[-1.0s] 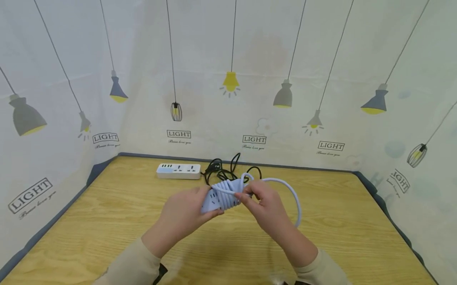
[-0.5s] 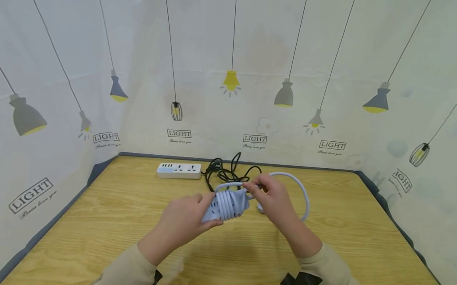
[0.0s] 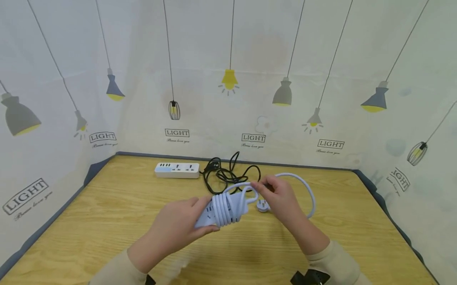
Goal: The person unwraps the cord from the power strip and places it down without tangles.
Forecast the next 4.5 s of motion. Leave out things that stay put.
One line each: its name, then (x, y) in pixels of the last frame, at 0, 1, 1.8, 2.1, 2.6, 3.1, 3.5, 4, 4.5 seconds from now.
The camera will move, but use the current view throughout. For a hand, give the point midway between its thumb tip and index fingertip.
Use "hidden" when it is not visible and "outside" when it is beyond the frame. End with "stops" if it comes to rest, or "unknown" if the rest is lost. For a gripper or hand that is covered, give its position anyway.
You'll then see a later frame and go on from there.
pale blue power strip with cord: (211, 212) (192, 201) (186, 207) (185, 210) (184, 216) (181, 215) (173, 205) (177, 193) (187, 190)
left hand: (215, 210) (197, 199) (192, 207) (192, 210) (191, 218) (188, 219) (181, 209) (185, 200) (195, 195)
right hand: (255, 185) (268, 198) (281, 191) (283, 187) (285, 180) (290, 178) (290, 183) (279, 192) (271, 193)

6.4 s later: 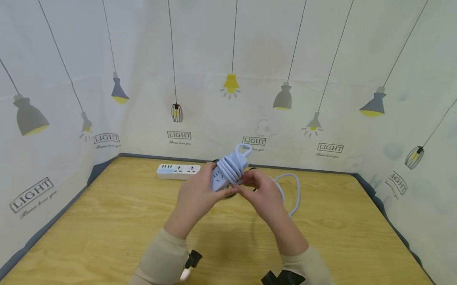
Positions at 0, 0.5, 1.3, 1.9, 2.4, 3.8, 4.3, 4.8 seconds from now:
pale blue power strip with cord: (222, 176) (223, 170) (217, 160) (221, 165) (219, 178) (198, 199) (184, 195) (178, 194)
left hand: (228, 176) (224, 169) (219, 160) (222, 170) (219, 181) (204, 196) (192, 193) (187, 191)
right hand: (238, 181) (237, 178) (230, 167) (234, 167) (239, 168) (236, 183) (235, 205) (238, 218)

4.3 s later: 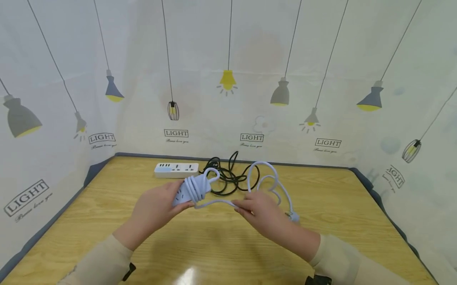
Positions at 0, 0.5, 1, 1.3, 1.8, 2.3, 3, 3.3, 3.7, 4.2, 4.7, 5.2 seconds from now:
pale blue power strip with cord: (182, 195) (176, 193) (168, 193) (165, 198) (167, 203) (172, 210) (168, 203) (169, 199) (174, 189) (191, 183) (204, 180) (212, 178)
left hand: (191, 192) (185, 190) (179, 193) (175, 203) (176, 207) (181, 213) (178, 208) (180, 203) (186, 194) (201, 189) (213, 184) (221, 183)
right hand: (234, 203) (237, 217) (246, 216) (253, 213) (267, 197) (281, 187) (287, 193) (284, 194) (282, 193) (274, 193) (253, 188) (233, 183)

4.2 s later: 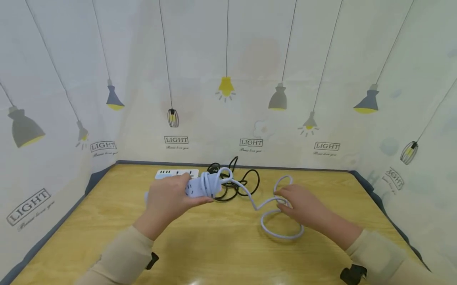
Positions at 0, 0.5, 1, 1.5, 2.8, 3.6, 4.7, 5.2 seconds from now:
pale blue power strip with cord: (191, 188) (204, 185) (212, 183) (216, 184) (213, 182) (210, 191) (206, 194) (198, 189)
left hand: (201, 195) (213, 190) (220, 188) (224, 184) (222, 179) (220, 194) (217, 200) (210, 193)
right hand: (274, 197) (253, 192) (233, 188) (231, 188) (235, 190) (242, 183) (247, 183) (252, 195)

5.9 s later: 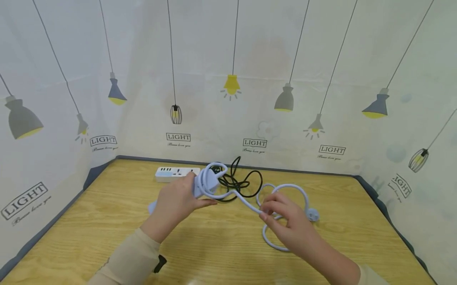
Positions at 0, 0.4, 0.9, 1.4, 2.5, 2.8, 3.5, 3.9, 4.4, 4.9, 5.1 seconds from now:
pale blue power strip with cord: (196, 187) (196, 189) (194, 199) (188, 204) (167, 205) (163, 205) (157, 199) (169, 194) (184, 187) (196, 186) (200, 189)
left hand: (207, 193) (207, 193) (207, 196) (199, 206) (185, 204) (179, 203) (173, 197) (184, 194) (198, 190) (212, 188) (216, 190)
right hand: (259, 212) (259, 214) (272, 200) (283, 190) (295, 193) (295, 196) (286, 204) (283, 199) (262, 208) (242, 199) (237, 198)

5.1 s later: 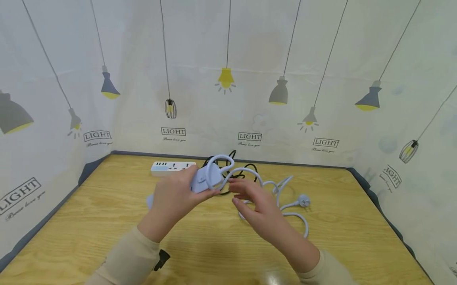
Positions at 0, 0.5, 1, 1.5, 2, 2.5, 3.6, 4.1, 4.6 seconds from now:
pale blue power strip with cord: (194, 183) (202, 186) (201, 185) (198, 190) (187, 196) (183, 203) (205, 212) (207, 219) (208, 216)
left hand: (210, 184) (215, 188) (214, 190) (213, 193) (205, 195) (199, 201) (222, 210) (220, 216) (213, 213)
right hand: (231, 191) (221, 194) (223, 195) (243, 186) (262, 186) (278, 193) (288, 205) (278, 211) (279, 210)

